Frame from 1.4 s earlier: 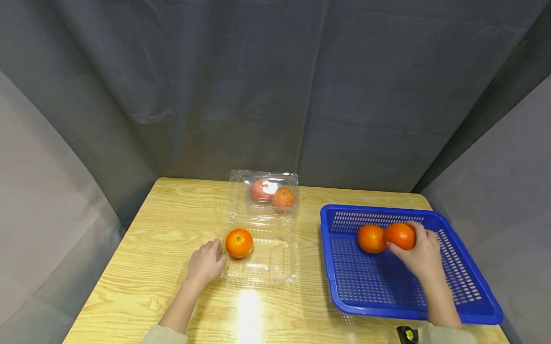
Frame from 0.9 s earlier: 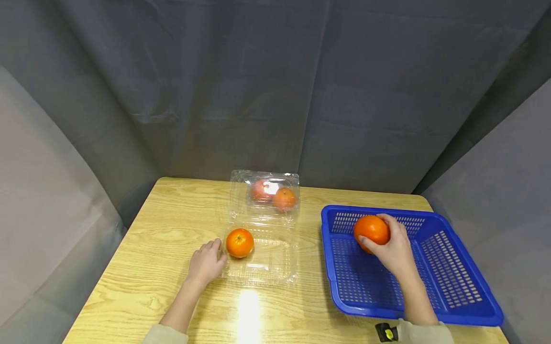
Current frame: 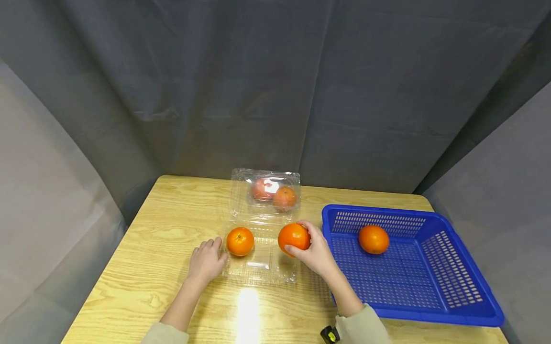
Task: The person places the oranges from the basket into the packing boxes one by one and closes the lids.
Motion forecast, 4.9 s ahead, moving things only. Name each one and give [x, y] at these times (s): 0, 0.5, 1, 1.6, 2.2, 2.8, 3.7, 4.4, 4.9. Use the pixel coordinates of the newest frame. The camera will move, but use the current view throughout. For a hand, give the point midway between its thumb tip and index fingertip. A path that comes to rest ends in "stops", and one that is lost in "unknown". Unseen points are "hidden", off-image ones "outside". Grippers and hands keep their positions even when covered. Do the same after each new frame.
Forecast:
orange: [294, 239] [273, 249] [261, 258] stops
right hand: [299, 233] [278, 241] [268, 248] [263, 253] [263, 252] [265, 251] [269, 247] [293, 233] [330, 227]

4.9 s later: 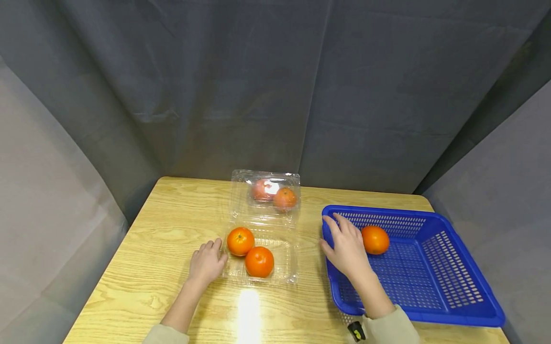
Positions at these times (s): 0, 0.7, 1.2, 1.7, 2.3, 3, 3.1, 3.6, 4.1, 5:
orange: [375, 240] [371, 238] [371, 239] [372, 239] [368, 243] [367, 242] [366, 241] [359, 234] [346, 228] [292, 228]
right hand: [330, 227] [366, 231] [371, 236] [371, 238] [368, 240] [367, 238] [366, 237] [360, 230] [348, 226] [294, 227]

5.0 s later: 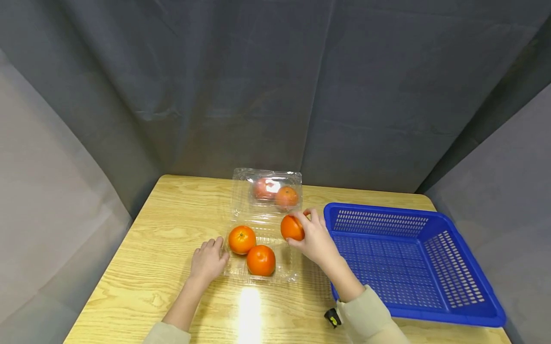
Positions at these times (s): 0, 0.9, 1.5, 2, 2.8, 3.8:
orange: [294, 227] [279, 238] [279, 240] stops
right hand: [296, 226] [282, 235] [280, 238] [280, 239] [286, 216] [311, 185]

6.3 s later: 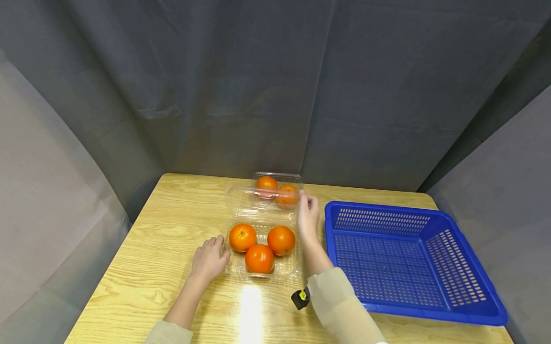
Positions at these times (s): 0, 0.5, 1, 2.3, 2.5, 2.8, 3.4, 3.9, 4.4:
left hand: [236, 243] [235, 240] [225, 215] [237, 233] [238, 237] [239, 243] [238, 247] [232, 249] [230, 262]
right hand: [308, 194] [310, 203] [309, 214] [303, 243] [301, 248] [299, 253] [299, 258] [309, 261] [302, 275]

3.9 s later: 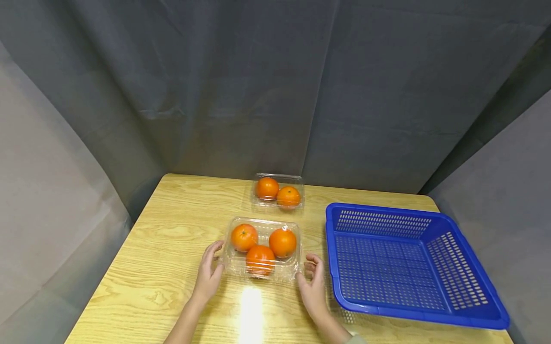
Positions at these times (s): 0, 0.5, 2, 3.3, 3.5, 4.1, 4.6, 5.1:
orange: [261, 260] [261, 260] [261, 260] [261, 259] [262, 257] [265, 247] [267, 241] [267, 240]
orange: [282, 243] [282, 243] [282, 243] [283, 242] [284, 239] [287, 230] [288, 225] [288, 224]
clear plastic clamshell box: [263, 249] [262, 249] [262, 249] [263, 248] [264, 246] [267, 236] [269, 230] [269, 229]
left hand: [233, 250] [231, 263] [231, 264] [244, 253] [246, 251] [250, 241] [253, 236] [253, 234]
right hand: [310, 263] [302, 277] [306, 268] [290, 260] [292, 257] [295, 246] [297, 239] [297, 238]

